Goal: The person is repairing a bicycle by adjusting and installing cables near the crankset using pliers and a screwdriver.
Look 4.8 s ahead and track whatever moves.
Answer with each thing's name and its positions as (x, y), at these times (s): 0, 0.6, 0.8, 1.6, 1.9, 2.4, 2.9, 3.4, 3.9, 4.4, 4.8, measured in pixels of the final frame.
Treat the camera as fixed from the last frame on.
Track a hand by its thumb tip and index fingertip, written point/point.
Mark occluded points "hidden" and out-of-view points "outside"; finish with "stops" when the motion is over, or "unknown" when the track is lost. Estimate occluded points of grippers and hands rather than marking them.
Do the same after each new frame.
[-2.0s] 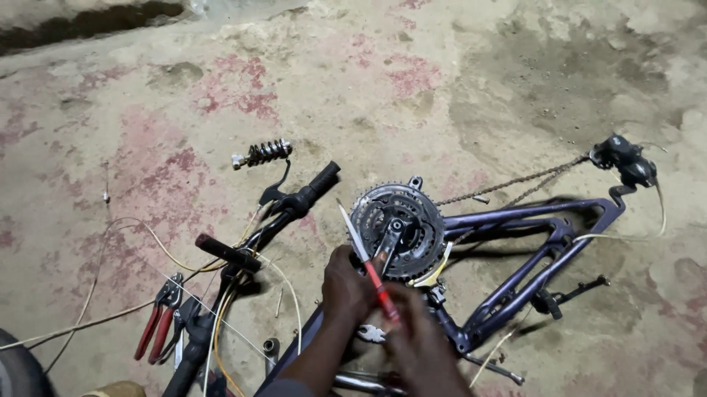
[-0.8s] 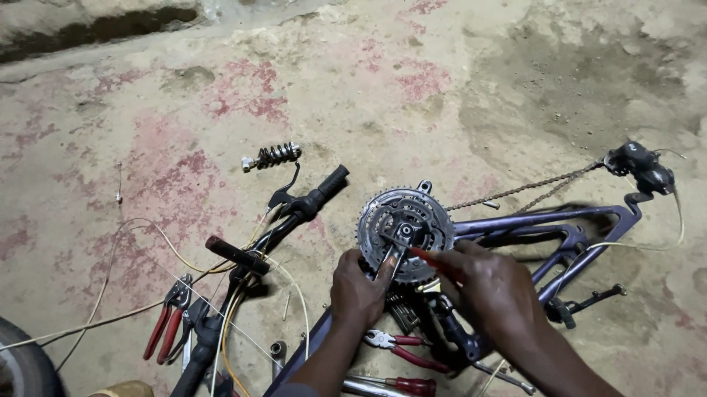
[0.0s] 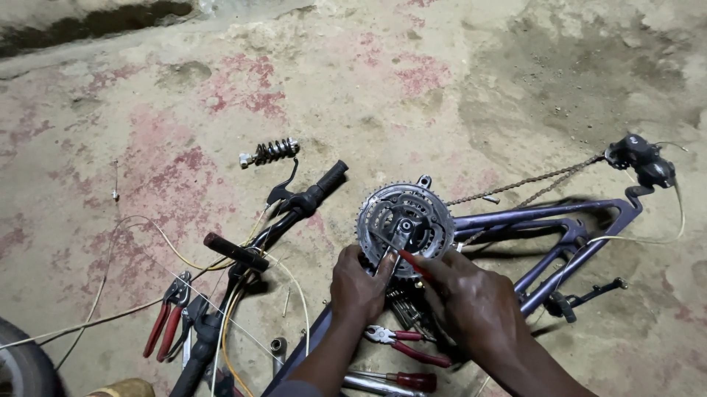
red-handled long screwdriver: (413, 262) (436, 250) (470, 257) (476, 278) (473, 290) (482, 296) (473, 297) (470, 287) (428, 301) (422, 283) (421, 284)
right hand: (428, 282)/(412, 257) (453, 272)/(448, 248) (495, 291)/(490, 264) (503, 319)/(501, 291) (495, 327)/(490, 302) (503, 333)/(491, 294) (501, 348)/(483, 319) (447, 334)/(458, 316) (382, 364)/(416, 368) (374, 316)/(385, 330) (369, 320)/(391, 334)

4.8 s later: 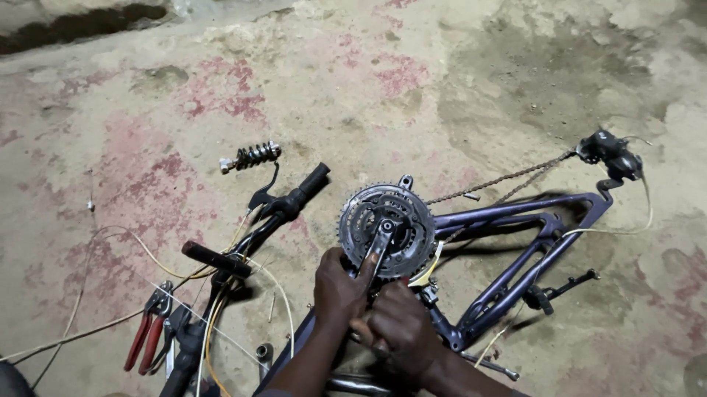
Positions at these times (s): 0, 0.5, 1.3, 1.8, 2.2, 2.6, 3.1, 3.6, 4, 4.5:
red-handled long screwdriver: (402, 285) (405, 278) (398, 329) (422, 290) (413, 284) (415, 282) (425, 274) (420, 277) (427, 278) (432, 290)
right hand: (352, 322)/(375, 336) (368, 305)/(389, 316) (362, 385)/(358, 384) (378, 341)/(403, 353) (372, 325)/(384, 333) (375, 320)/(389, 330) (393, 302)/(404, 324) (387, 307)/(405, 330) (404, 309)/(414, 331) (414, 337)/(427, 353)

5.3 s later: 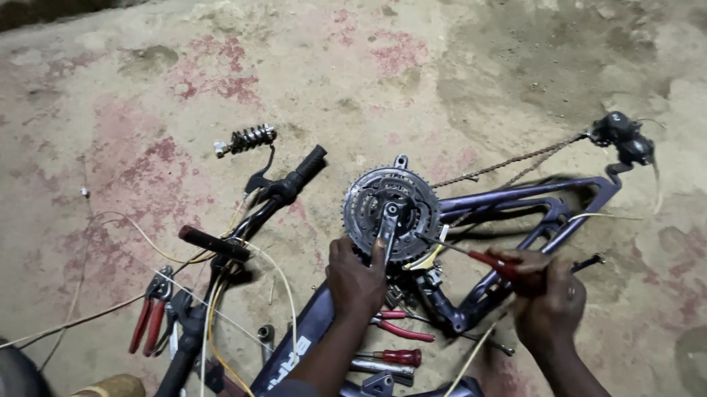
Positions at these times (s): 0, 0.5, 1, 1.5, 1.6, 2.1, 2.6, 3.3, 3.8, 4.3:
red-handled long screwdriver: (479, 257) (482, 270) (481, 259) (460, 237) (458, 234) (441, 261) (444, 265) (446, 265) (443, 268) (440, 263)
left hand: (380, 244)/(353, 244) (357, 250)/(359, 248) (359, 249)/(353, 250) (359, 249)/(355, 249) (358, 249)/(356, 249) (357, 255)/(359, 254) stops
right hand: (564, 256)/(524, 277) (519, 294)/(504, 276) (519, 271)/(509, 261) (494, 232)/(491, 233) (491, 223)/(488, 231) (471, 262)/(464, 260) (470, 278)/(465, 266) (472, 277)/(463, 264) (469, 283)/(460, 268) (466, 277)/(459, 265)

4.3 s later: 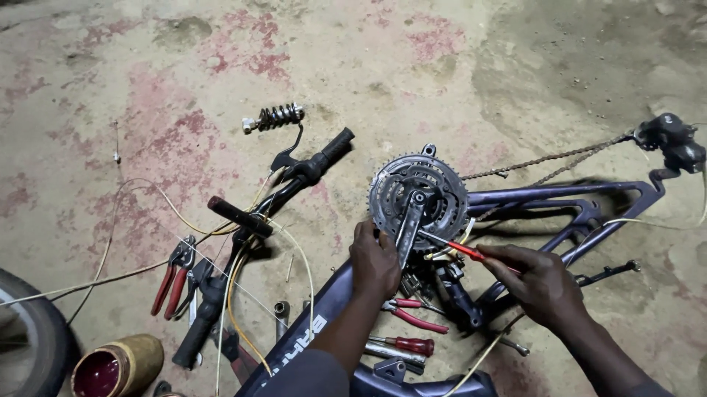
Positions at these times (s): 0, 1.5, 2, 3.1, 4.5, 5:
red-handled long screwdriver: (465, 250) (496, 254) (461, 271) (489, 247) (477, 210) (479, 209)
left hand: (383, 235)/(379, 229) (400, 228)/(373, 205) (416, 236)/(390, 208) stops
right hand: (491, 267)/(485, 254) (522, 292)/(517, 262) (477, 308)/(476, 280) (503, 281)/(496, 250) (492, 239)/(487, 208) (493, 241)/(485, 206)

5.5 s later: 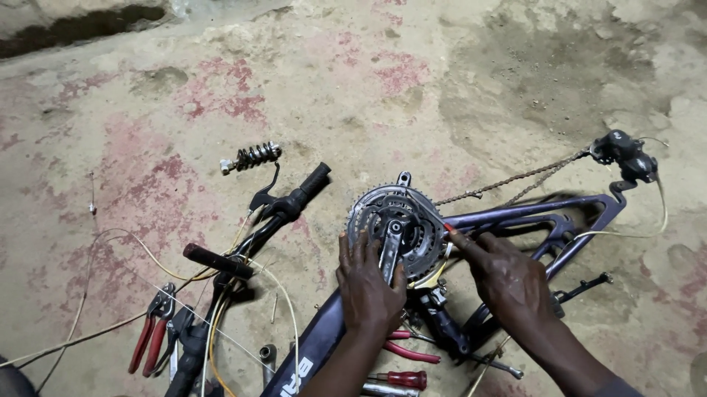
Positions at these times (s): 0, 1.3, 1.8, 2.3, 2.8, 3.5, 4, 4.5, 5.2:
red-handled long screwdriver: (452, 232) (453, 230) (421, 245) (407, 235) (401, 243) (426, 257) (409, 250) (447, 266) (466, 290)
left hand: (399, 269)/(369, 243) (400, 268)/(372, 248) (399, 266)/(346, 239) (399, 268)/(348, 239) (384, 260)/(339, 243) (367, 263)/(345, 241) (364, 265)/(345, 243) (365, 267)/(345, 245) (365, 279)/(349, 264)
right hand: (474, 258)/(451, 230) (475, 257)/(452, 226) (438, 268)/(428, 247) (425, 257)/(411, 241) (420, 261)/(410, 246) (454, 278)/(448, 257) (423, 260)/(420, 253) (476, 289)/(465, 271) (495, 314)/(499, 299)

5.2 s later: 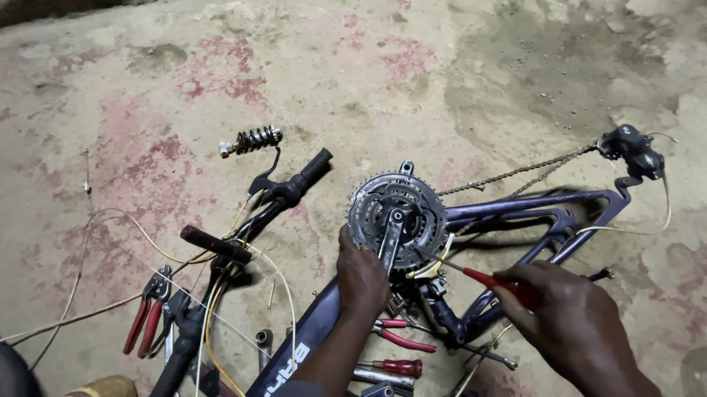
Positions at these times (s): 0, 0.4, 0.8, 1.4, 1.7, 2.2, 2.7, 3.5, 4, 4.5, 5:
red-handled long screwdriver: (473, 275) (435, 326) (408, 312) (395, 320) (389, 325) (389, 325) (389, 325) (389, 325) (389, 325) hidden hidden
folding hex key multi-tool: (397, 302) (397, 302) (397, 302) (398, 319) (399, 328) (407, 355) (428, 305) (413, 330) (424, 344) (404, 344) (404, 340)
left hand: (369, 261)/(353, 246) (369, 254)/(348, 227) (339, 275)/(323, 242) (332, 317)/(336, 304) (322, 308)/(328, 307) (376, 348)/(385, 338) (387, 349)/(403, 348) (381, 322)/(398, 339) (401, 343)/(401, 328) (409, 371)/(403, 314) (392, 330)/(361, 275)
right hand: (501, 300)/(505, 285) (462, 342)/(461, 331) (431, 323)/(429, 323) (392, 309)/(398, 306) (393, 347)/(392, 306) (418, 349)/(401, 330) (457, 307)/(440, 284) (404, 356)/(398, 306) (447, 321)/(405, 351) (432, 335)/(400, 333) (418, 329)/(393, 332)

